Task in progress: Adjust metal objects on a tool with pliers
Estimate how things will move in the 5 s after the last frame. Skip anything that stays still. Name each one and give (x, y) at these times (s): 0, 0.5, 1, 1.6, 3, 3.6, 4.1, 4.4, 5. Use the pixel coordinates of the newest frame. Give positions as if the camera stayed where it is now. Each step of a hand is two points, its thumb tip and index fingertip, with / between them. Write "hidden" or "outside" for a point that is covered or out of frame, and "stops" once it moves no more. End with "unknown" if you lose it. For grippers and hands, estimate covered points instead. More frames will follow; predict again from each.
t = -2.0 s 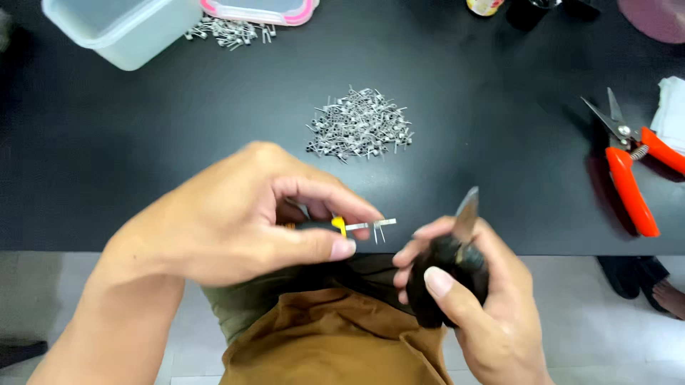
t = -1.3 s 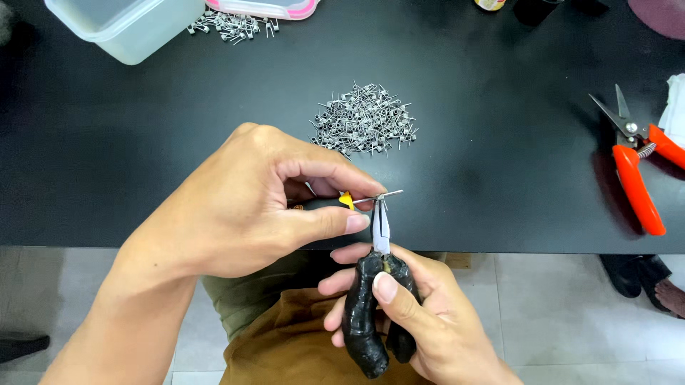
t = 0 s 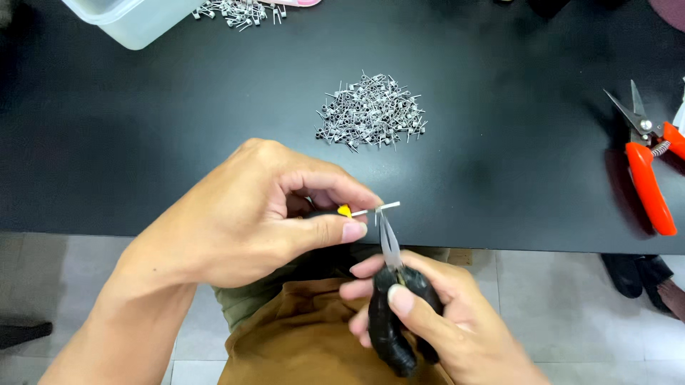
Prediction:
small yellow and black screwdriver: (345, 212) (353, 209) (352, 214) (369, 235) (347, 170) (367, 161) (367, 166) stops
pliers with black taped handles: (398, 280) (395, 280) (420, 299) (460, 246) (582, 174) stops
red-handled snips: (651, 143) (651, 143) (651, 143) (651, 143) (661, 201) (416, 195) (407, 200) (403, 199) (402, 200)
small metal torsion spring: (379, 211) (387, 207) (387, 215) (402, 238) (373, 151) (382, 125) stops
left hand: (365, 229)/(377, 216) (370, 229)/(387, 213) (373, 238)/(388, 218) (389, 257)/(410, 251) (365, 182)/(376, 153) (391, 173)/(379, 125) (391, 177)/(374, 129) (386, 176)/(368, 130) (387, 179)/(367, 133)
right hand: (390, 290)/(356, 274) (389, 291)/(351, 275) (415, 313)/(375, 285) (409, 245)/(425, 233) (633, 227)/(582, 205) (411, 225)/(382, 248) (403, 233)/(391, 254) (401, 233)/(385, 250) (399, 233)/(375, 240)

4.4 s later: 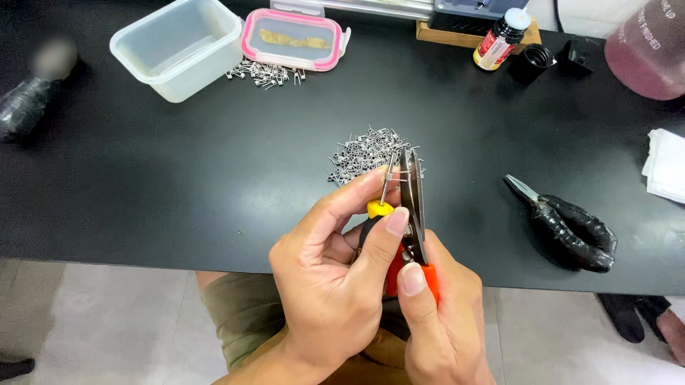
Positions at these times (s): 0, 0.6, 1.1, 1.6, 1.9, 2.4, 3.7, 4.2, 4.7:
small yellow and black screwdriver: (379, 209) (379, 210) (378, 210) (386, 225) (375, 249) (370, 261) (260, 205) (286, 149) (314, 176)
red-handled snips: (412, 237) (411, 238) (410, 236) (475, 226) (497, 222) (467, 238) (618, 263) hidden hidden
small metal torsion spring: (389, 176) (388, 177) (388, 178) (403, 196) (409, 242) (404, 261) (314, 207) (308, 157) hidden
left hand: (397, 218)/(382, 180) (397, 221)/(381, 182) (397, 220)/(381, 183) (403, 234)/(398, 197) (391, 269)/(413, 244) (383, 281)/(406, 265) (263, 222)/(304, 180) (295, 179)/(298, 141) (324, 188)/(336, 177)
right hand: (410, 266)/(394, 283) (409, 266)/(384, 273) (407, 267)/(386, 273) (469, 241)/(429, 228) (457, 255)/(446, 225) (405, 269)/(418, 244) (640, 278)/(593, 234) unknown

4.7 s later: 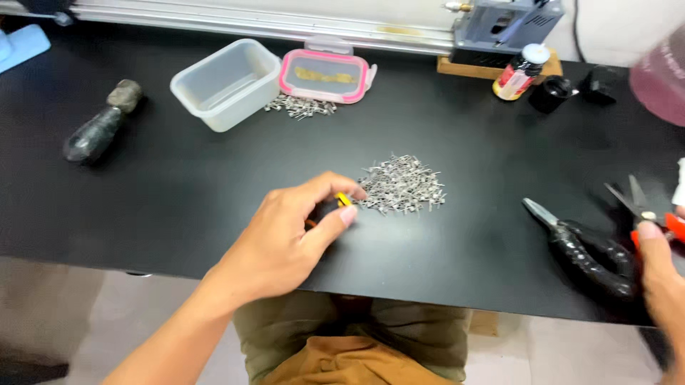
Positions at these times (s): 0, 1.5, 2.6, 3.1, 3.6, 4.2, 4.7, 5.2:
small yellow and black screwdriver: (341, 200) (407, 264) (406, 264) (407, 230) (407, 235) (404, 238) (402, 248) (403, 258)
pliers with black taped handles: (582, 248) (582, 248) (564, 243) (484, 272) (480, 272) (493, 282) (493, 283) (494, 293)
small metal torsion spring: hidden (468, 250) (433, 254) (430, 207) (431, 210) (429, 219) (430, 234) (432, 247)
left hand: (350, 212)/(362, 202) (416, 278)/(432, 269) (414, 273)/(438, 252) (418, 246)/(435, 202) (419, 252)/(435, 205) (414, 253)/(431, 209) (413, 262)/(435, 232) (408, 268)/(433, 255)

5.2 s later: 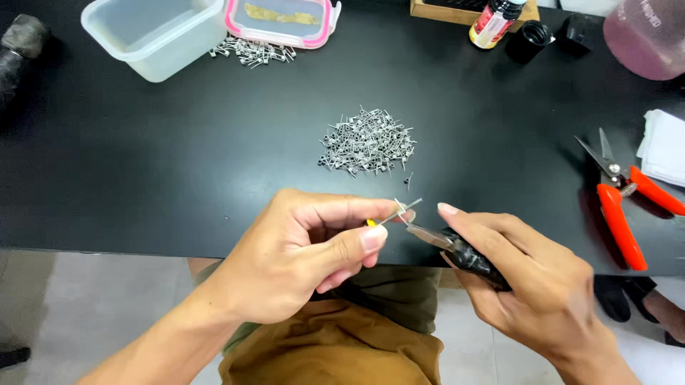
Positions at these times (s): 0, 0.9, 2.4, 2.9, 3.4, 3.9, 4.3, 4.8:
pliers with black taped handles: (467, 255) (463, 256) (456, 279) (501, 283) (471, 306) (470, 306) (471, 305) (486, 299)
small metal torsion spring: (402, 210) (389, 209) (377, 209) (363, 252) (374, 306) (374, 297) (377, 292) (366, 292)
left hand: (377, 234)/(404, 218) (379, 234)/(395, 211) (362, 213)/(371, 215) (363, 261)/(360, 249) (377, 296)/(372, 288) (377, 285)/(373, 283) (374, 275)/(372, 276) (368, 280)/(364, 275)
right hand: (454, 247)/(444, 213) (451, 260)/(442, 216) (441, 293)/(428, 240) (464, 263)/(464, 237) (459, 292)/(421, 266) (472, 293)/(420, 257) (468, 284)/(419, 255) (463, 277)/(436, 251)

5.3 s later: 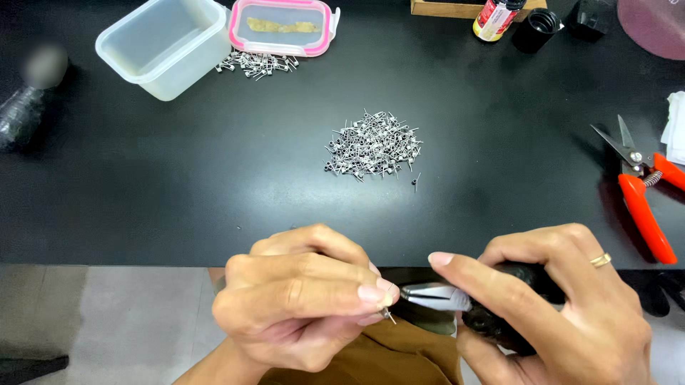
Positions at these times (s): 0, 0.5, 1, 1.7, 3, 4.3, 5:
small yellow and black screwdriver: hidden hidden hidden hidden hidden (381, 266) (357, 219)
pliers with black taped handles: (490, 306) (481, 313) (483, 319) (482, 318) (487, 311) (473, 255) (395, 290)
small metal torsion spring: (386, 312) (382, 306) (376, 316) (378, 314) (384, 313) (422, 262) (392, 214)
left hand: (379, 287)/(375, 297) (374, 280)/(369, 293) (370, 304)/(364, 303) (383, 308)/(370, 303) (389, 305)/(378, 304) (394, 280)/(428, 273) (376, 240)/(391, 217)
right hand: (473, 293)/(443, 259) (469, 300)/(428, 266) (472, 291)/(427, 272) (487, 300)/(425, 273) (496, 286)/(435, 270) (420, 268)/(439, 241) (392, 297)/(356, 275)

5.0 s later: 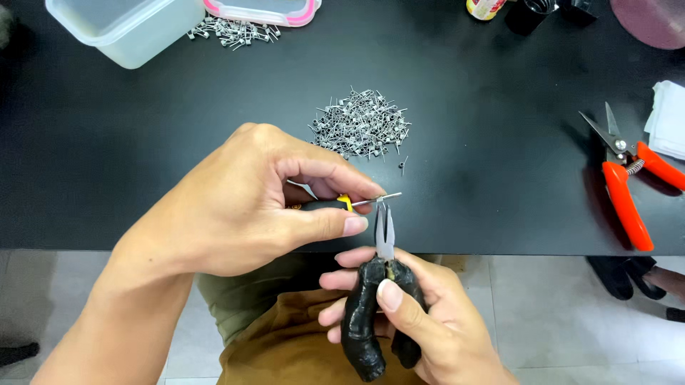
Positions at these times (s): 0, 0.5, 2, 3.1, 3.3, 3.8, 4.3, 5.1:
small yellow and black screwdriver: (345, 203) (346, 206) (351, 221) (298, 183) (292, 178) (260, 173) (255, 154) (316, 185)
pliers with black taped handles: (383, 278) (382, 277) (443, 265) (564, 197) (534, 201) (540, 205) stops
small metal torsion spring: (381, 199) (381, 202) (386, 219) (328, 177) (322, 171) (297, 166) (296, 175) hidden
left hand: (364, 226)/(381, 202) (365, 220)/(378, 207) (371, 243)/(389, 223) (303, 200)/(329, 184) (299, 195)/(322, 179) (270, 187)/(299, 167) (286, 181)/(283, 134) (322, 198)/(344, 182)
right hand: (380, 285)/(342, 262) (376, 278)/(343, 267) (443, 269)/(409, 251) (535, 205)/(548, 164) (512, 208)/(528, 168) (516, 210)/(530, 174) (513, 210)/(528, 174) (418, 168)/(417, 171)

